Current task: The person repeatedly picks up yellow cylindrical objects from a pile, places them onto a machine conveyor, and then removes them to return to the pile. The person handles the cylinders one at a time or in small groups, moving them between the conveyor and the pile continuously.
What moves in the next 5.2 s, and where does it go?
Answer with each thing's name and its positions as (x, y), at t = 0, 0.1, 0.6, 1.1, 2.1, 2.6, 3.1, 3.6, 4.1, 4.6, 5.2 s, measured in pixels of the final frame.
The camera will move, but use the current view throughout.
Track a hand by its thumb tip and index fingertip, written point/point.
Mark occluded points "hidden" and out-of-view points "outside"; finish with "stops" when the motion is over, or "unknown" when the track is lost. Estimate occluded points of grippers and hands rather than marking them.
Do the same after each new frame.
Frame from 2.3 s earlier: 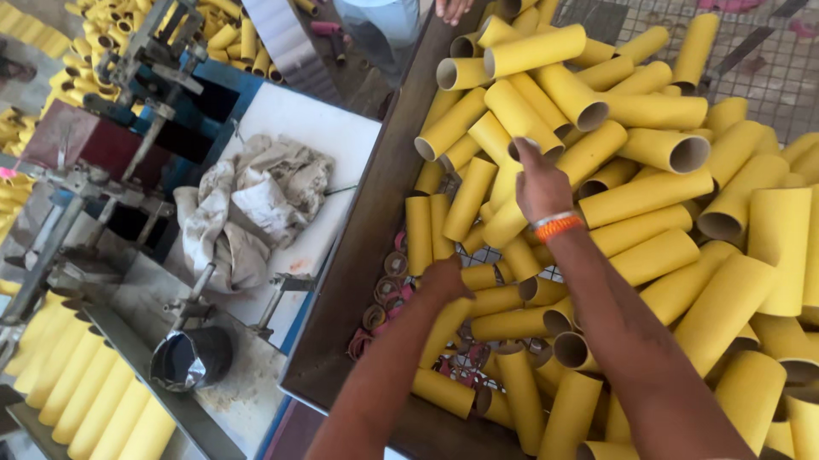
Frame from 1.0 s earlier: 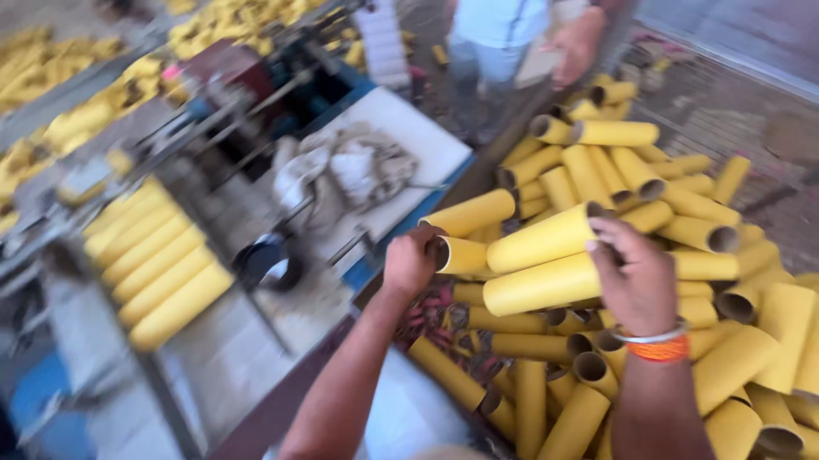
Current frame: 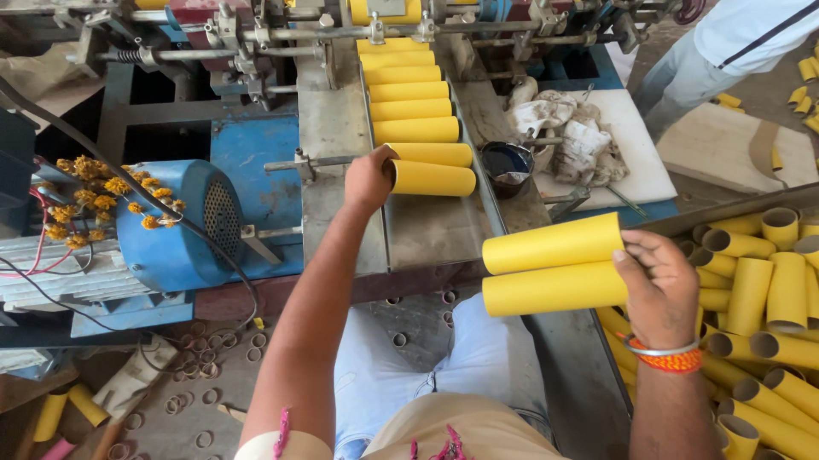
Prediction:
yellow cardboard tube: (429, 155) (428, 154) (431, 120) stops
yellow cardboard tube: (431, 179) (430, 179) (412, 85) stops
yellow cardboard tube: (553, 243) (539, 235) (475, 212) (438, 187) (450, 143) stops
yellow cardboard tube: (555, 289) (545, 278) (479, 250) (451, 221) (451, 167) stops
yellow cardboard tube: hidden hidden hidden hidden (667, 352) (667, 352) (667, 352) (667, 352) (667, 352) (650, 345) (582, 200)
yellow cardboard tube: (630, 270) (630, 270) (630, 270) (630, 270) (630, 270) (621, 276) (647, 274) (598, 290) (571, 334) (587, 361) (554, 239)
yellow cardboard tube: hidden hidden hidden hidden hidden hidden hidden (726, 355) (741, 348) (728, 357) (776, 282)
yellow cardboard tube: hidden hidden hidden hidden (687, 333) (664, 344) (597, 314) (603, 304) (653, 308) (689, 361) (730, 306)
left hand: (390, 161)/(396, 157) (384, 163)/(390, 157) (359, 160)/(368, 147) (448, 256)/(450, 204) (621, 303)/(629, 300) (589, 299)/(612, 293) (618, 269)/(617, 261) (593, 272)/(586, 267) (557, 290)/(553, 292) (587, 322)/(588, 320) (500, 230)/(508, 212)
right hand: (617, 254)/(623, 233) (602, 242)/(607, 223) (529, 207)/(531, 193) (479, 191)/(485, 174) (686, 377)/(692, 338) (705, 368)/(707, 361) (634, 341)/(624, 348) (641, 334)/(641, 325) (699, 340)/(704, 332) (746, 382)/(744, 380) (815, 328)/(813, 317)

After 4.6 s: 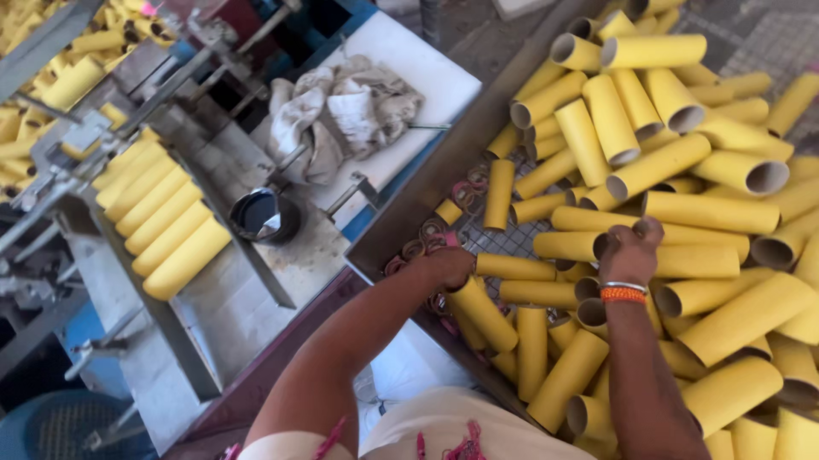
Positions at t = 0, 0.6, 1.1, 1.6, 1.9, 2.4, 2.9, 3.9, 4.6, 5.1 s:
yellow cardboard tube: (514, 267) (249, 279) (182, 276) (196, 246) (167, 219) stops
yellow cardboard tube: (482, 313) (292, 301) (217, 283) (224, 259) (214, 257) (215, 255) (166, 232) stops
yellow cardboard tube: (595, 221) (529, 171) (318, 253) (253, 285) (253, 282) (257, 281) (236, 254) (163, 239) stops
yellow cardboard tube: (569, 245) (513, 218) (346, 293) (293, 314) (290, 309) (288, 309) (267, 274) (184, 264) stops
yellow cardboard tube: (671, 98) (671, 98) (671, 98) (671, 98) (671, 98) (671, 98) (671, 98) (671, 98) (689, 87) (678, 81)
yellow cardboard tube: (636, 102) (636, 102) (636, 102) (636, 102) (636, 102) (636, 102) (636, 102) (636, 102) (653, 98) (641, 87)
left hand: (460, 279)/(465, 274) (220, 345)/(209, 329) (139, 322)/(145, 308) (151, 301)/(155, 293) (138, 312)/(137, 299) (148, 313)/(148, 308) (236, 341)/(190, 299) (447, 289)/(454, 259) (473, 290)/(474, 275) (474, 289)/(472, 272)
right hand: (613, 240)/(610, 239) (570, 204)/(558, 198) (347, 269)/(337, 272) (273, 290)/(254, 291) (270, 287)/(251, 286) (265, 284)/(252, 282) (240, 264)/(229, 264) (495, 287)/(489, 263) (632, 132)/(696, 117) (657, 112)/(705, 105)

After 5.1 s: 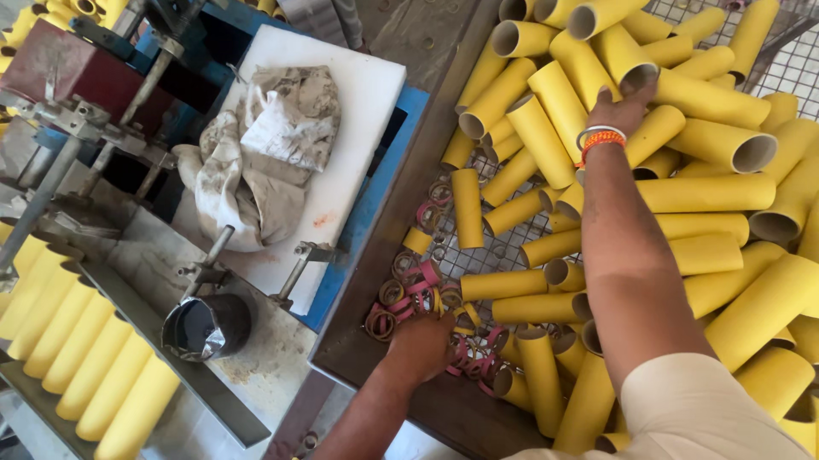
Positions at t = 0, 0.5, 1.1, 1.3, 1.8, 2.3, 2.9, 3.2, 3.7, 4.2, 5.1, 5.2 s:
yellow cardboard tube: (623, 57) (549, 177) outside outside outside (51, 428) stops
yellow cardboard tube: (584, 70) (516, 222) outside outside outside (149, 454) (71, 428) stops
yellow cardboard tube: hidden hidden hidden hidden hidden hidden (443, 267) (443, 267) (424, 259) outside (104, 436) (58, 442)
yellow cardboard tube: hidden hidden hidden hidden hidden hidden (477, 347) (480, 311) (407, 326) outside outside outside
left hand: (453, 348)/(447, 327) (450, 332)/(450, 314) outside/(202, 447) outside (130, 451)/(81, 443) (185, 459)/(129, 439) (408, 385)/(388, 367) (401, 379)/(383, 361) (393, 382)/(375, 367) outside outside/(95, 457) outside/(114, 457)
right hand: (606, 89)/(655, 72) (579, 190)/(583, 183) (302, 444)/(280, 424) outside/(131, 457) outside (268, 407)/(250, 392) (424, 297)/(412, 270) (415, 290)/(411, 282) (457, 256)/(466, 229) (311, 425)/(298, 397) (380, 310)/(377, 309) (469, 289)/(468, 290)

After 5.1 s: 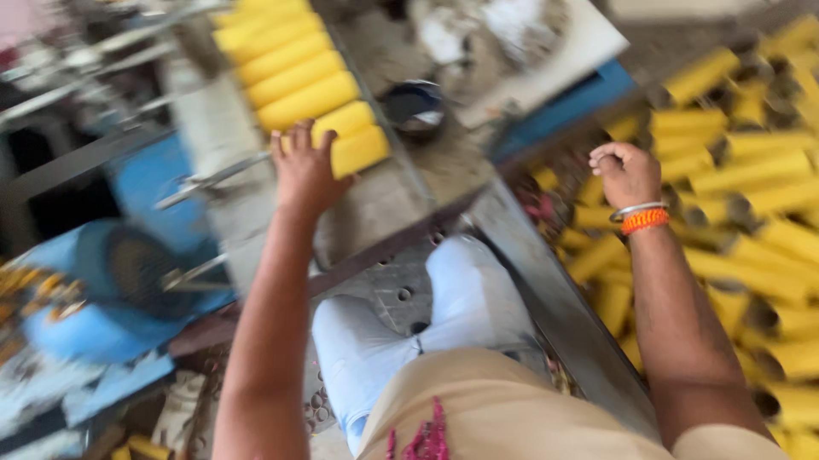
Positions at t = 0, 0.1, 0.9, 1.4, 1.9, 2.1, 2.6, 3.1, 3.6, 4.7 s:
yellow cardboard tube: (330, 128) (303, 108) (303, 108) (303, 108) (303, 108) (303, 108) (303, 108) (303, 108) (303, 108) hidden
yellow cardboard tube: (348, 155) (327, 162) (315, 128) stops
yellow cardboard tube: hidden hidden (614, 214) (628, 182) (377, 150) (334, 154) (335, 135) (296, 118) stops
yellow cardboard tube: hidden hidden (606, 233) (624, 218) (392, 188) (355, 186) (353, 166) (312, 143) stops
yellow cardboard tube: hidden hidden hidden hidden hidden hidden hidden (582, 242) (602, 262) (628, 201)
yellow cardboard tube: hidden hidden hidden hidden hidden hidden hidden (692, 261) (692, 261) (644, 243)
left hand: (355, 179)/(331, 132) (404, 162)/(392, 122) (596, 234)/(584, 214) (601, 239)/(598, 186) (414, 205)/(393, 160) (361, 209)/(335, 169) (337, 191)/(316, 153) (593, 238)/(600, 210) (601, 246)/(589, 232) (602, 248)/(605, 189)
right hand: (601, 152)/(594, 152) (652, 184)/(645, 187) (639, 221)/(664, 203) (674, 187)/(680, 172) (429, 135)/(428, 111) (375, 139)/(367, 127) (569, 185)/(574, 167) (604, 249)/(609, 235) (561, 266)/(562, 234) (698, 214)/(691, 198)

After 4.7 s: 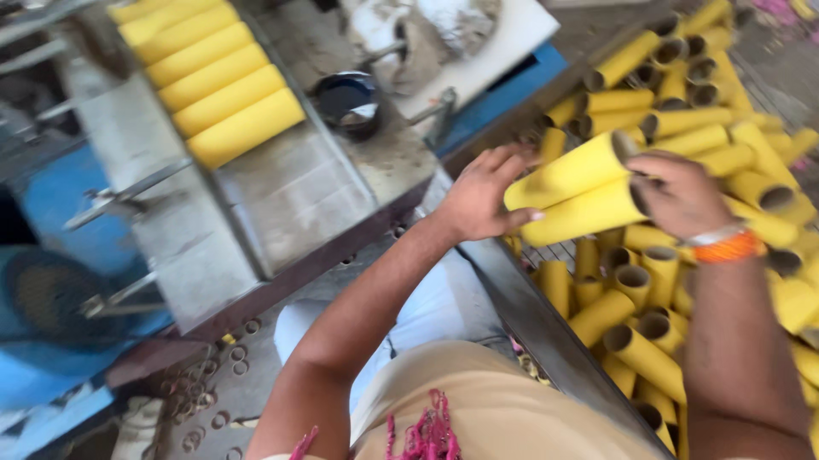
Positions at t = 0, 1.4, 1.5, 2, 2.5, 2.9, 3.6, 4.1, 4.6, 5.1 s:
yellow cardboard tube: (567, 171) (236, 89) stops
yellow cardboard tube: (582, 212) (279, 164) (279, 160) (246, 105) stops
yellow cardboard tube: hidden hidden hidden (606, 185) (585, 192) (590, 173) (432, 189) (284, 152) (251, 108) (251, 108)
yellow cardboard tube: hidden hidden hidden hidden (641, 204) (608, 199) (440, 246) (380, 204) (286, 171) (246, 131)
left hand: (539, 217)/(540, 157) (293, 189)/(270, 141) (292, 181)/(271, 137) (561, 225)/(569, 195) (556, 218)/(550, 205) (558, 207)/(554, 182) (438, 238)/(419, 154) (309, 163)/(292, 121) (316, 187)/(303, 137) (405, 160)/(408, 127)
right hand: (635, 182)/(628, 167) (471, 134)/(466, 127) (515, 157)/(510, 150) (577, 226)/(588, 213) (612, 203)/(618, 194) (602, 185)/(594, 181) (504, 183)/(474, 181) (431, 162)/(423, 152) (424, 145)/(413, 136) (573, 245)/(575, 237)

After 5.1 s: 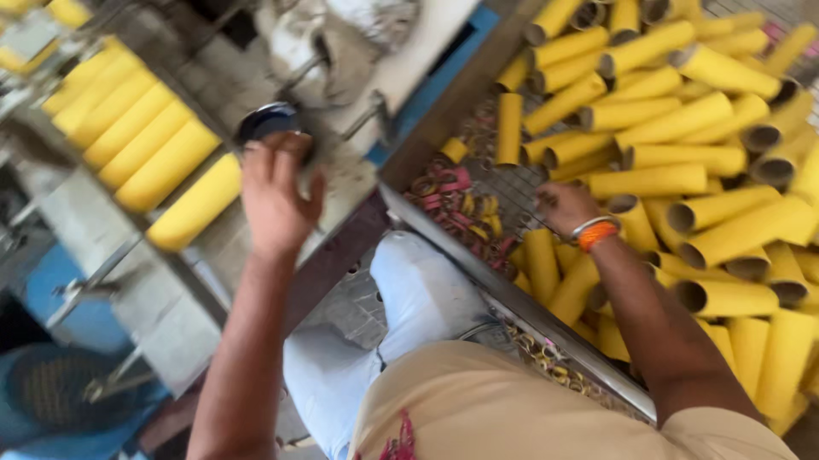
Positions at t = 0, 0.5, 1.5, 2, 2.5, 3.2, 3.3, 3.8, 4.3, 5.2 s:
yellow cardboard tube: hidden (555, 136) (435, 205) (219, 180) (159, 160) stops
yellow cardboard tube: hidden (581, 147) (471, 247) (363, 209) (293, 179) (179, 180) stops
yellow cardboard tube: hidden hidden hidden hidden hidden hidden (595, 171) (572, 162) (593, 130) (193, 199)
yellow cardboard tube: hidden hidden hidden hidden hidden hidden (595, 193) (568, 187) (605, 151) (335, 247)
left hand: (316, 176)/(303, 144) (491, 191)/(481, 173) (424, 276)/(398, 187) (228, 204)/(197, 170) (279, 230)/(241, 178) (365, 165)/(352, 124) (453, 184)/(452, 142) (508, 209)/(508, 184) (499, 213)/(495, 181) (224, 203)/(194, 167)
right hand: (536, 204)/(538, 194) (534, 160)/(524, 143) (521, 195)/(494, 183) (375, 175)/(370, 165) (287, 165)/(278, 157) (519, 234)/(529, 226) (531, 221)/(543, 214) (593, 151)/(588, 146) (604, 138)/(596, 135) (376, 202)/(363, 191)

